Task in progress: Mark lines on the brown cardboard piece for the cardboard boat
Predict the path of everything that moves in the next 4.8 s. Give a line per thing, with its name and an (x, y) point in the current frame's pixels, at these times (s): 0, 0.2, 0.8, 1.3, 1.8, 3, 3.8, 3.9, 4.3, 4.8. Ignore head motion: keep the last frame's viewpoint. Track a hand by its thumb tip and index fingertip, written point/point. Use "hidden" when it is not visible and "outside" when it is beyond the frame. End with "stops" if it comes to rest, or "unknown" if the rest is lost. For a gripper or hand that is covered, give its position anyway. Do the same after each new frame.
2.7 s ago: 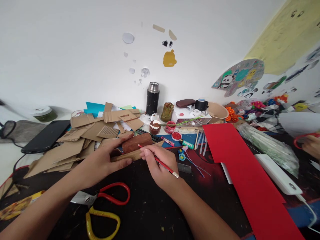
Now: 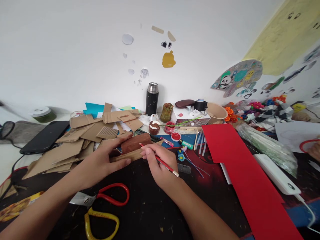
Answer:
cardboard boat with brown canopy: (135, 147) (134, 148) (134, 149) (134, 144) (132, 137) (148, 147) (140, 146) (140, 146) (129, 156) (124, 148)
red pencil: (160, 160) (158, 161) (155, 165) (178, 151) (182, 144) (170, 154) (155, 155) (154, 155) (147, 160) (165, 152)
left hand: (131, 157)/(131, 135) (131, 158)/(131, 135) (133, 159)/(133, 136) (129, 154)/(129, 130) (127, 149)/(123, 124) (135, 157)/(132, 134) (137, 159)/(138, 135) (136, 161)/(135, 134) (138, 166)/(131, 137) (125, 153)/(124, 131)
right hand: (146, 149)/(139, 150) (144, 150)/(138, 152) (140, 154)/(133, 156) (167, 135)/(158, 138) (174, 129)/(164, 132) (156, 152)/(145, 141) (131, 163)/(147, 135) (131, 163)/(146, 135) (124, 174)/(136, 140) (154, 144)/(150, 132)

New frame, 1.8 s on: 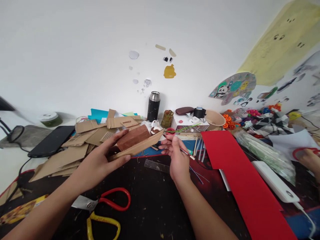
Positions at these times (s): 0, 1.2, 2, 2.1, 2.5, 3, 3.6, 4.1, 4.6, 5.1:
cardboard boat with brown canopy: (135, 142) (150, 152) (143, 151) (142, 150) (132, 160) (128, 153) (131, 149) (131, 154) (136, 162) (137, 163)
red pencil: (182, 150) (171, 158) (156, 160) (155, 160) (149, 165) (166, 157) (168, 149) (177, 149) (160, 162) (159, 161)
left hand: (131, 154)/(127, 130) (139, 161)/(135, 139) (140, 163)/(140, 141) (139, 165)/(138, 140) (141, 170)/(134, 142) (130, 157)/(128, 136) (124, 156)/(123, 133) (125, 163)/(125, 137) (136, 175)/(138, 142) (135, 176)/(135, 144)
right hand: (174, 135)/(165, 138) (158, 157)/(147, 146) (134, 167)/(149, 140) (134, 167)/(149, 141) (128, 177)/(139, 146) (156, 149)/(152, 138) (160, 142)/(153, 138) (170, 136)/(162, 137) (145, 155)/(145, 148) (144, 156)/(144, 148)

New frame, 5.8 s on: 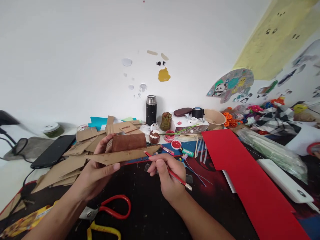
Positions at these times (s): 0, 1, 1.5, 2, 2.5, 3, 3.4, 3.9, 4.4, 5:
cardboard boat with brown canopy: (126, 149) (132, 153) (138, 155) (134, 158) (135, 158) (132, 151) (124, 146) (129, 152) (130, 159) (131, 156)
red pencil: (169, 171) (173, 157) (176, 154) (170, 158) (170, 159) (169, 157) (170, 160) (166, 162) (156, 171) (158, 168)
left hand: (121, 161)/(114, 135) (128, 167)/(116, 138) (111, 176)/(120, 145) (137, 177)/(130, 141) (135, 170)/(132, 146) (128, 164)/(125, 141) (123, 158)/(118, 136) (124, 162)/(124, 139) (119, 159)/(118, 142) (119, 159)/(120, 141)
right hand: (157, 159)/(148, 160) (164, 144)/(148, 149) (164, 142)/(155, 145) (155, 146)/(152, 148) (154, 147)/(151, 148) (160, 144)/(152, 149) (161, 146)/(153, 149) (156, 151)/(151, 148) (130, 183)/(138, 154) (135, 174)/(141, 151)

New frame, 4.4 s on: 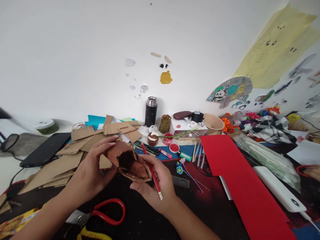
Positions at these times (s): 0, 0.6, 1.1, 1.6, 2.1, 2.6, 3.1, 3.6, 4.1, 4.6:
cardboard boat with brown canopy: (127, 161) (129, 159) (129, 156) (128, 154) (125, 148) (126, 149) (131, 153) stops
red pencil: (154, 175) (155, 173) (161, 168) (167, 164) (172, 164) (173, 170) (153, 181) (149, 182) (150, 181) (152, 179)
left hand: (115, 161)/(115, 144) (116, 161)/(118, 142) (118, 163)/(122, 139) (119, 165)/(121, 143) (116, 161)/(116, 139) (118, 161)/(118, 139) (122, 165)/(124, 143) (125, 167)/(128, 146) stops
right hand: (126, 187)/(137, 157) (132, 178)/(139, 154) (146, 161)/(141, 156) (154, 151)/(147, 159) (163, 149)/(156, 152) (165, 152)/(155, 157) (141, 172)/(132, 170) (137, 174)/(130, 177) (139, 171)/(131, 175) (142, 169)/(134, 172)

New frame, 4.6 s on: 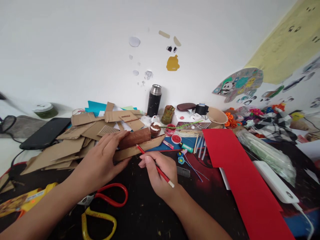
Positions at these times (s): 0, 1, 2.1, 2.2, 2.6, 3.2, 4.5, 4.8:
cardboard boat with brown canopy: (135, 143) (135, 142) (133, 138) (135, 141) (138, 145) (132, 155) (132, 153) (135, 149)
red pencil: (156, 167) (161, 163) (184, 149) (180, 148) (174, 151) (169, 153) (168, 151) (172, 151)
left hand: (127, 154)/(129, 133) (126, 152)/(128, 132) (124, 149)/(124, 128) (125, 151)/(125, 129) (126, 156)/(128, 134) (126, 145)/(129, 140) (128, 148)/(129, 141) (128, 151)/(127, 136)
right hand: (146, 157)/(138, 160) (152, 151)/(144, 154) (179, 135)/(171, 133) (174, 137)/(167, 132) (157, 143)/(153, 136) (153, 147)/(149, 138) (152, 145)/(149, 139) (159, 140)/(153, 138)

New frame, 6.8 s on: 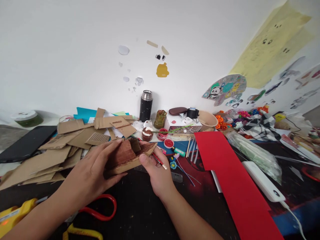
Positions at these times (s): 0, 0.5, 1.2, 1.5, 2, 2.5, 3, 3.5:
cardboard boat with brown canopy: (127, 157) (125, 157) (124, 156) (121, 152) (121, 161) (111, 175) (108, 171) (109, 167)
red pencil: (158, 160) (160, 160) (159, 157) (160, 157) (158, 158) (154, 161) stops
left hand: (121, 170)/(120, 142) (124, 170)/(122, 140) (120, 170)/(122, 142) (117, 166)/(118, 138) (110, 153)/(120, 145) (108, 152)/(122, 158) (105, 150)/(120, 161) (97, 160)/(117, 151)
right hand: (138, 154)/(139, 143) (142, 152)/(140, 143) (147, 146)/(141, 147) (150, 144)/(142, 147) (143, 149)/(140, 147) (138, 155)/(134, 151) (140, 151)/(133, 150) (138, 155)/(134, 149)

